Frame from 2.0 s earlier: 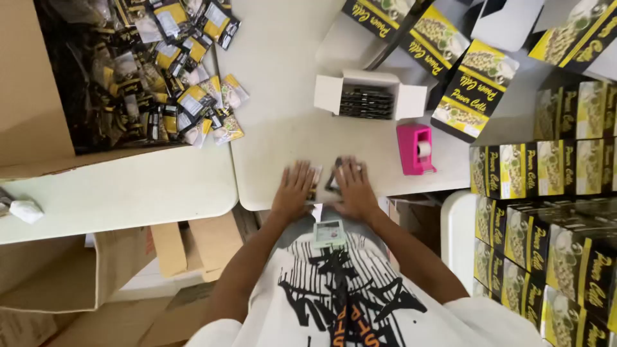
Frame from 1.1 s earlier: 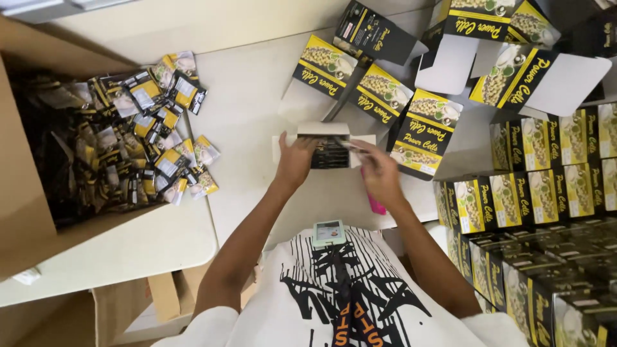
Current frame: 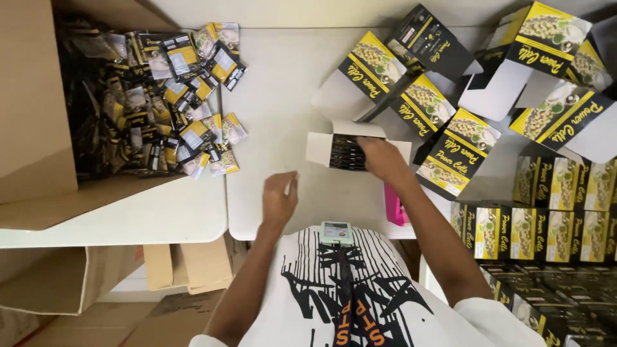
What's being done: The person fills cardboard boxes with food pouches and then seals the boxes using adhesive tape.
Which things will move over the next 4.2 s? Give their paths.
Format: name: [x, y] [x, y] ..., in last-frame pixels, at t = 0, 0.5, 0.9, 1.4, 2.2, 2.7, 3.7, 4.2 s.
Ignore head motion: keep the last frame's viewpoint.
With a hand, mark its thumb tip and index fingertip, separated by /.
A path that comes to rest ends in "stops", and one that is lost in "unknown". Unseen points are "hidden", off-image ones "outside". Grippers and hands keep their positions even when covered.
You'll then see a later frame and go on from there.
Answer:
small black and yellow food pouch: hidden hidden hidden [204, 157] [223, 186] [249, 191] [343, 127] [339, 130]
small black and yellow food pouch: hidden hidden [195, 141] [235, 166] [254, 184] [288, 197] [357, 203] [360, 132]
small black and yellow food pouch: [231, 128] [231, 128] [222, 132] [255, 137] stops
left hand: [296, 178]/[296, 175] [346, 146]/[348, 143] [227, 147]/[208, 133] [257, 176]/[244, 157] [223, 215]/[225, 203] [260, 206]/[253, 182] [344, 128]/[342, 125] [329, 132]/[333, 133]
right hand: [370, 157]/[360, 143] [373, 152]/[369, 147] [370, 155]/[361, 141] [322, 197]/[321, 189] [254, 202]/[258, 184] [287, 210]/[289, 183] [366, 206]/[363, 200] [381, 145]/[373, 130]

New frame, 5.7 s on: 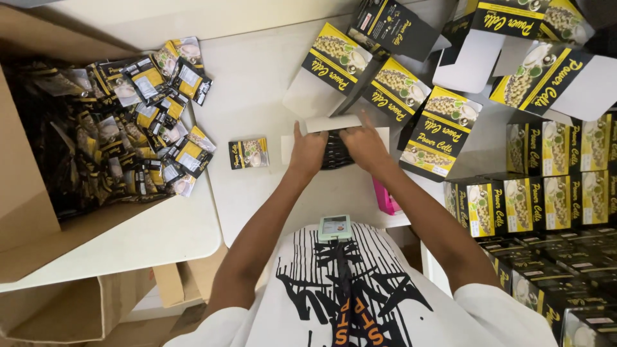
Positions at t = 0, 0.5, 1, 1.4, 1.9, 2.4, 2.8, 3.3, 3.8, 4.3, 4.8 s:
small black and yellow food pouch: [249, 153] [249, 153] [249, 153] [249, 153] [249, 153] [274, 159] [277, 222] [332, 160] [341, 146] [347, 143] hidden
left hand: [317, 147]/[322, 133] [305, 155]/[306, 148] [263, 195]/[261, 191] [263, 187]/[261, 185] [278, 167]/[262, 155] [310, 187]/[287, 152] [280, 240]/[281, 216] [319, 176]/[330, 155] [346, 171]/[325, 139] [329, 145]/[320, 133] [335, 148]/[324, 133]
right hand: [350, 140]/[346, 139] [351, 170]/[349, 153] [356, 171]/[349, 162] [355, 168]/[355, 139] [326, 172]/[338, 137] [363, 187]/[376, 154] [343, 176]/[355, 142] [378, 152]/[391, 130] [351, 176]/[363, 147] [383, 144]/[406, 128] [355, 165]/[355, 150]

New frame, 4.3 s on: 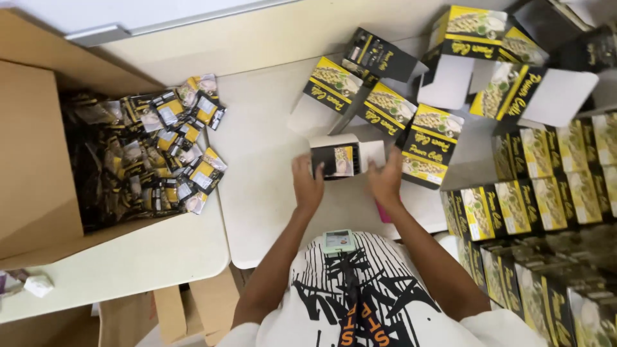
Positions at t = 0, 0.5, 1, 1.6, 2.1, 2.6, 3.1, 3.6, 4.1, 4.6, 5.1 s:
black and yellow box filled with pouches: [335, 158] [335, 164] [316, 237] [332, 243] [317, 237] [302, 227] [306, 221] [313, 220] [320, 185] [467, 135] [332, 186]
left hand: [322, 163]/[313, 153] [328, 167]/[317, 154] [317, 255]/[317, 232] [337, 253]/[335, 231] [332, 251]/[329, 233] [303, 246]/[307, 234] [297, 251]/[302, 237] [309, 241]/[313, 233] [325, 191]/[310, 167] [452, 161]/[473, 106] [334, 204]/[330, 170]
right hand: [371, 160]/[390, 144] [346, 180]/[345, 166] [339, 236]/[334, 215] [355, 239]/[329, 209] [345, 237]/[335, 219] [317, 238]/[306, 219] [325, 234]/[310, 219] [324, 245]/[313, 224] [407, 238]/[419, 222] [414, 234]/[423, 225] [389, 206]/[390, 212]

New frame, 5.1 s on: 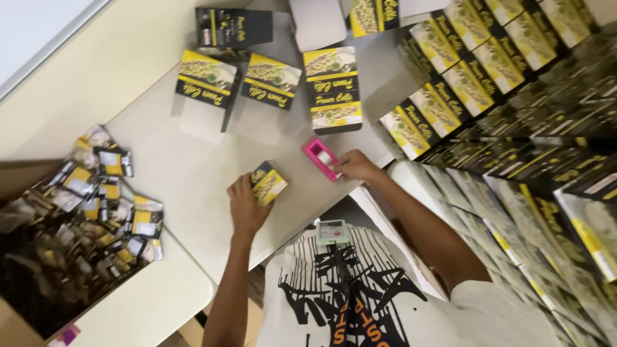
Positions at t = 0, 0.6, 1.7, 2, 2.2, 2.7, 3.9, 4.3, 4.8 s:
black and yellow box filled with pouches: [266, 183] [261, 186] [275, 181] [271, 181] [275, 182] [276, 181] [272, 181] [263, 171] [462, 70]
strip of clear tape: hidden [348, 172] [322, 195] [287, 191] [284, 192] [286, 189] hidden hidden hidden
left hand: [272, 201]/[249, 174] [319, 148]/[326, 143] [283, 203]/[281, 181] [276, 203]/[264, 181] [278, 206]/[274, 186] [277, 205]/[280, 191] [278, 203]/[259, 176] [259, 177]/[259, 176] [446, 99]/[494, 34]
right hand: [330, 168]/[336, 171] [346, 173]/[352, 175] [319, 194]/[320, 195] [285, 205]/[288, 177] [283, 207]/[285, 176] [283, 204]/[286, 166] [302, 214]/[310, 177] [361, 233]/[371, 216] [392, 212]/[401, 203]

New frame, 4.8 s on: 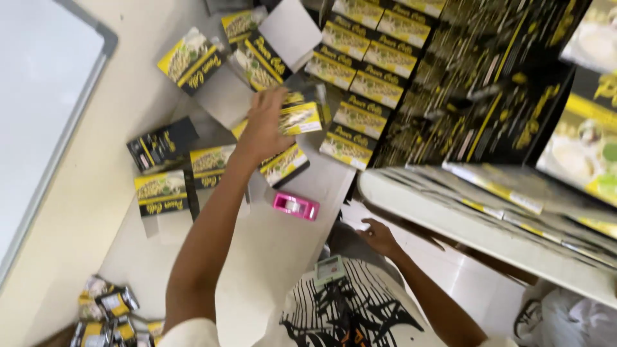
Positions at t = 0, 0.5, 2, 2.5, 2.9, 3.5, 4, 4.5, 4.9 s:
black and yellow box filled with pouches: [301, 111] [313, 104] [330, 112] stops
black and yellow Power Cells box: [278, 159] [278, 159] [273, 169] [276, 284] [286, 301] [296, 305] [307, 307] [265, 295] [237, 256]
left hand: [294, 134]/[283, 86] [297, 113]/[314, 80] [248, 190]/[235, 186] [241, 317]/[239, 303] [257, 345]/[244, 346] [274, 322]/[284, 335] [291, 314]/[283, 312] [244, 303]/[239, 302] outside
right hand: [357, 233]/[362, 221] [364, 229]/[370, 221] [291, 207]/[304, 163] [292, 268]/[290, 262] [289, 280]/[293, 259] [296, 294]/[298, 281] [295, 296]/[287, 292] [260, 275]/[249, 276] [234, 236]/[229, 233]

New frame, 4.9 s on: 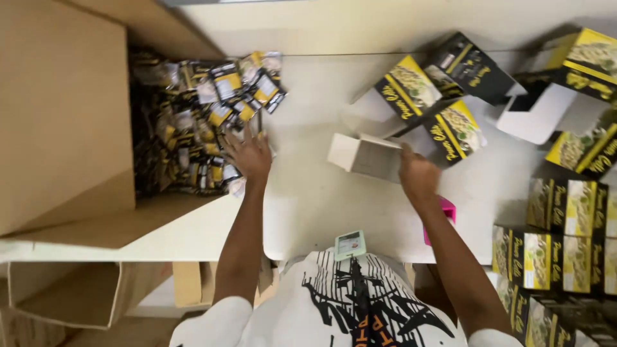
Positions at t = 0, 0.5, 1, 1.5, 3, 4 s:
black and yellow Power Cells box: [374, 158] [359, 173] stops
small black and yellow food pouch: [255, 141] [300, 168] [308, 199] [323, 245] hidden hidden
small black and yellow food pouch: [286, 183] [318, 199] [332, 220] [343, 245] [348, 182] hidden
small black and yellow food pouch: hidden hidden hidden hidden [244, 179] [314, 230]
small black and yellow food pouch: hidden [249, 164] [249, 164] [249, 164] [247, 177] [297, 201]
left hand: [264, 133]/[245, 121] [316, 196]/[305, 177] [316, 216]/[308, 189] [323, 267]/[327, 236] [268, 183]/[255, 167] [316, 243]/[306, 224]
right hand: [402, 154]/[401, 145] [342, 204]/[336, 193] [331, 240]/[334, 214] [351, 255]/[339, 236] [366, 190]/[360, 175] [353, 235]/[364, 211]

